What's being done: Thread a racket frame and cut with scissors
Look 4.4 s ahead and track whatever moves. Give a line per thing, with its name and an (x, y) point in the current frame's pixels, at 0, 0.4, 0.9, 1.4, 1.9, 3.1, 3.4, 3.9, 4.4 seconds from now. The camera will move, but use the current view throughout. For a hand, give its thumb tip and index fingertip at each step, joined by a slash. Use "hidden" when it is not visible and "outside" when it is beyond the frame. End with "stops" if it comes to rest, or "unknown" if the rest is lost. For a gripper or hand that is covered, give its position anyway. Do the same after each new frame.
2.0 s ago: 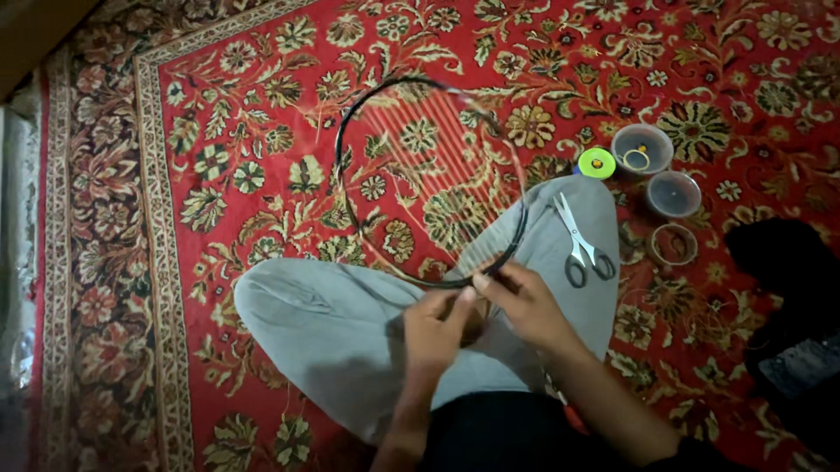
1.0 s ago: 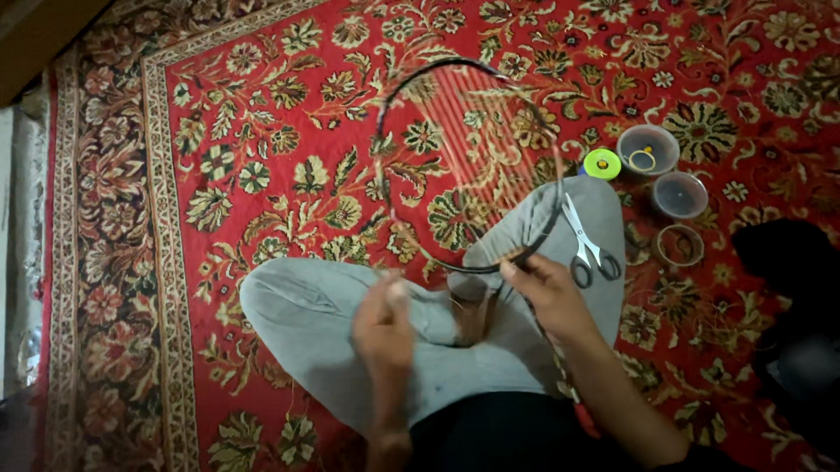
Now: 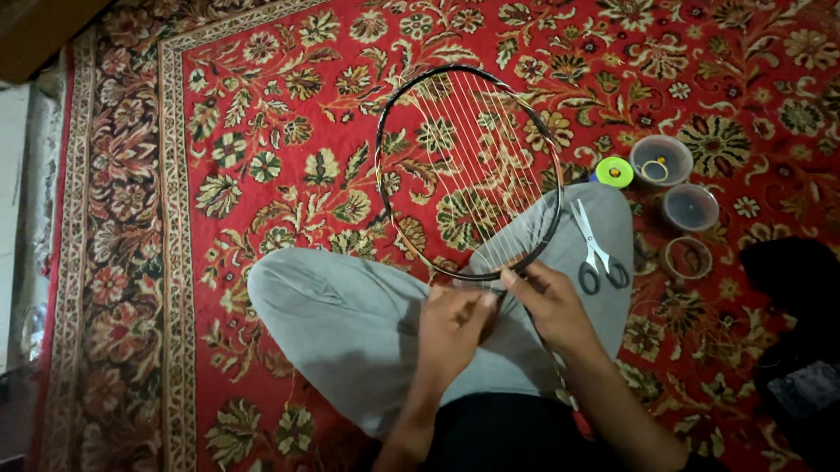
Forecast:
partly strung badminton racket: (469, 173) (476, 170) (501, 161) (491, 165) (478, 169) (472, 195) (476, 240) stops
left hand: (496, 297)/(493, 297) (426, 279)/(428, 266) (505, 325)/(504, 344) (435, 296)/(443, 280) (484, 300)/(488, 302) (489, 292)/(490, 291) (397, 207)/(407, 219) (401, 202)/(408, 202) (398, 203)/(407, 203)
right hand: (504, 274)/(496, 272) (509, 270)/(500, 267) (532, 264)/(521, 282) (516, 288)/(525, 301) (506, 289)/(536, 301) (508, 302)/(500, 301) (524, 336)/(522, 332) (525, 339)/(524, 343) (521, 340)/(521, 345)

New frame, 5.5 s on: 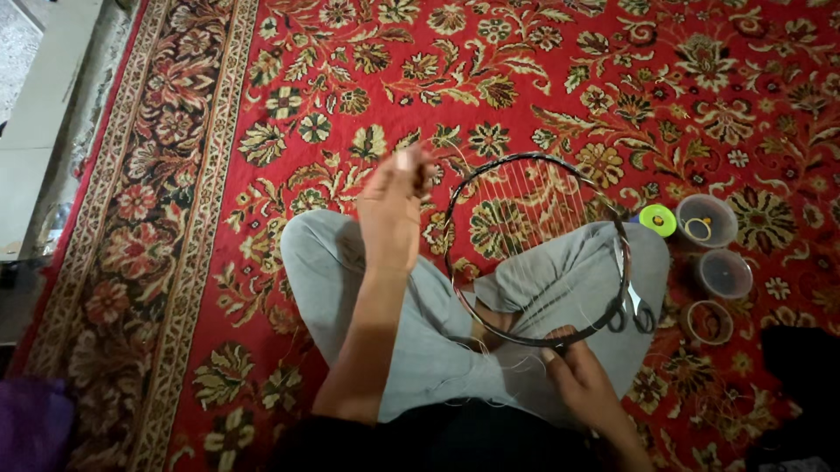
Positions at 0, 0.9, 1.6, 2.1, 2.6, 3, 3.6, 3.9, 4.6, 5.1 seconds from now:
partly strung badminton racket: (537, 250) (534, 250) (537, 222) (537, 221) (549, 188) (570, 170) (583, 167) (544, 170) (551, 171) (647, 163)
left hand: (409, 165)/(418, 148) (440, 168)/(464, 173) (523, 320)/(503, 264) (526, 325)/(507, 280) (517, 314)/(523, 304) (399, 252)/(419, 261) (433, 248)/(429, 242) (533, 287)/(533, 287) (531, 290)/(526, 284) (390, 250)/(386, 248)
right hand: (545, 350)/(544, 354) (543, 354)/(540, 355) (546, 343)/(540, 347) (543, 339)/(536, 343) (549, 300)/(551, 312) (561, 284)/(565, 294) (568, 285)/(569, 291) (545, 291)/(544, 297) (546, 288)/(550, 298) (609, 287)/(609, 290)

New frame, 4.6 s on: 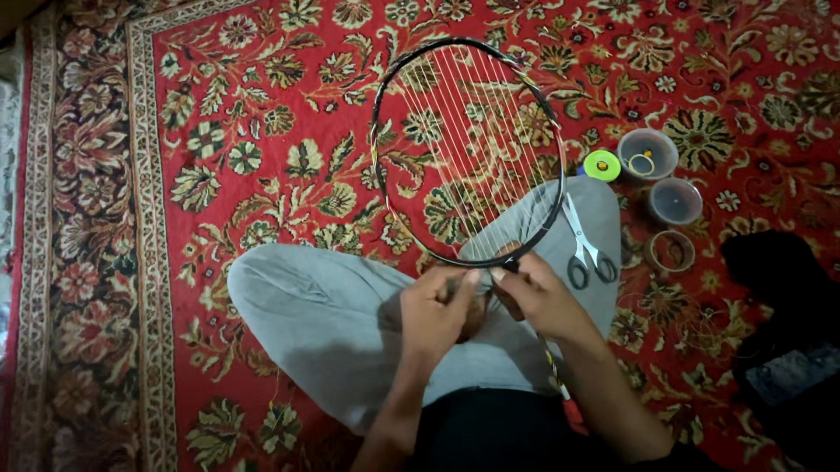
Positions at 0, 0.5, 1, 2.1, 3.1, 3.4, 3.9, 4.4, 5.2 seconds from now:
partly strung badminton racket: (467, 153) (560, 121) (470, 153) (525, 120) (433, 157) (432, 157) (428, 160) (424, 182) (427, 216)
left hand: (477, 277)/(471, 272) (337, 270)/(333, 268) (476, 278)/(484, 282) (487, 309)/(480, 333) (440, 278)/(437, 264) (444, 275)/(450, 273) (439, 273)/(444, 269) (437, 268)/(435, 266) (339, 182)/(344, 179)
right hand: (492, 271)/(498, 281) (554, 252)/(556, 255) (503, 263)/(501, 282) (540, 217)/(513, 225) (462, 264)/(482, 283) (464, 263)/(483, 281) (460, 265)/(481, 286) (452, 287)/(472, 306) (464, 314)/(459, 321)

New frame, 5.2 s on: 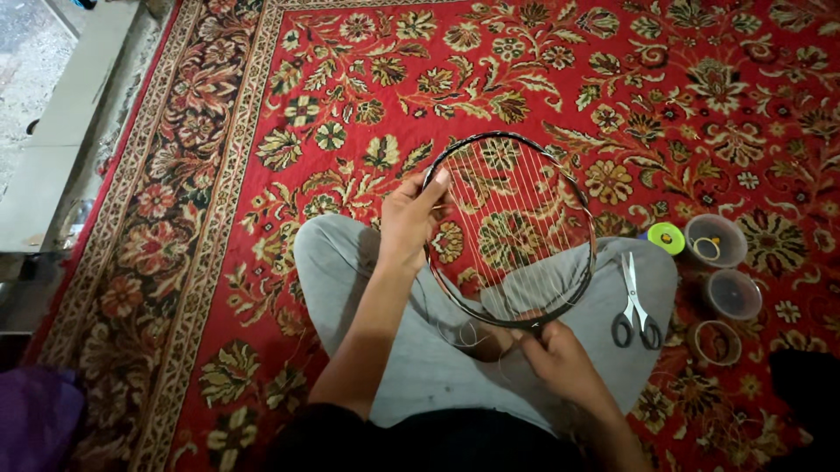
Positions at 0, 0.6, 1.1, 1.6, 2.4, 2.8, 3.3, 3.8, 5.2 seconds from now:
partly strung badminton racket: (509, 229) (508, 230) (509, 230) (512, 228) (514, 227) (520, 223) (523, 221) (523, 221) (553, 183)
left hand: (443, 176)/(446, 175) (446, 178)/(449, 183) (410, 159)/(420, 156) (424, 166)/(422, 155) (419, 162)/(439, 165) (470, 218)/(456, 179) (501, 303)/(487, 249) (501, 311)/(490, 263) (505, 290)/(501, 283)
right hand: (513, 331)/(505, 337) (513, 331)/(530, 353) (514, 329)/(512, 340) (516, 330)/(508, 337) (514, 329)/(513, 345) (526, 332)/(523, 339) (524, 326)/(523, 334) (523, 328)/(518, 330) (543, 294)/(536, 303)

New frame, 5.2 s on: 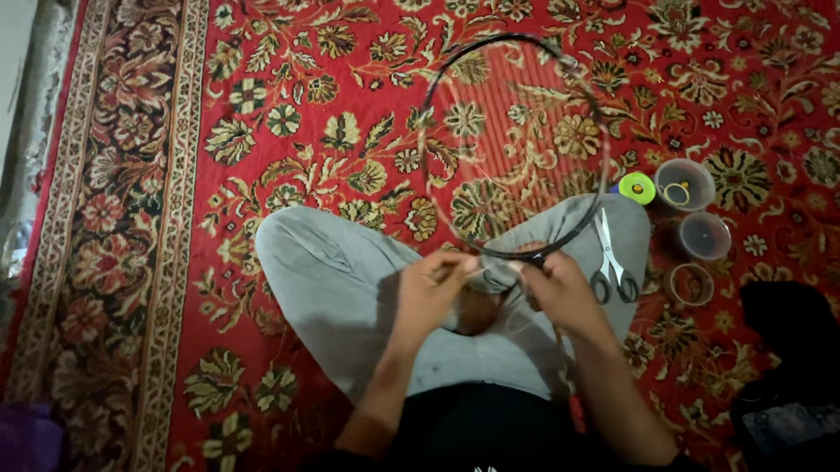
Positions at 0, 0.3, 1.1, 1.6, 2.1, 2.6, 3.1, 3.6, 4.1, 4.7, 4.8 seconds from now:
partly strung badminton racket: (514, 147) (579, 129) (524, 144) (558, 132) (561, 126) (532, 145) (532, 142) (527, 145) stops
left hand: (476, 265)/(473, 258) (383, 244)/(387, 221) (499, 259)/(490, 280) (476, 258)/(475, 279) (536, 314)/(516, 341) (447, 250)/(452, 250) (464, 266)/(470, 259) (485, 262)/(489, 260) (483, 264)/(482, 261) (480, 269)/(478, 263) (476, 267)/(476, 264)
right hand: (516, 264)/(510, 273) (553, 252)/(550, 260) (526, 254)/(522, 267) (543, 236)/(536, 247) (548, 237)/(522, 261) (522, 263)/(546, 286) (519, 264)/(539, 283) (513, 268)/(519, 281) (517, 272)/(527, 285) (511, 275)/(529, 293) (510, 272)/(526, 290)

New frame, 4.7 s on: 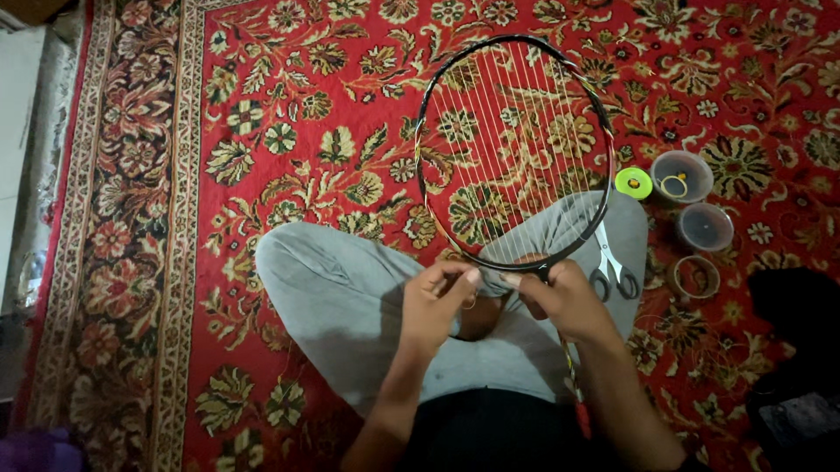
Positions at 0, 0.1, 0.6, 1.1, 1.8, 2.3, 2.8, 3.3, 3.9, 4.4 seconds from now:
partly strung badminton racket: (514, 153) (514, 154) (512, 154) (517, 174) (503, 201) (502, 212) stops
left hand: (476, 273)/(474, 268) (471, 271)/(472, 268) (477, 272)/(476, 270) (489, 290)/(476, 287) (444, 229)/(443, 229) (415, 193)/(418, 193) (414, 190)/(417, 196) (415, 186)/(423, 186) (411, 180)/(409, 165) (416, 183)/(424, 181)
right hand: (507, 278)/(525, 295) (505, 274)/(522, 292) (508, 279)/(516, 288) (514, 294)/(521, 308) (517, 312)/(515, 319) (507, 325)/(511, 336) stops

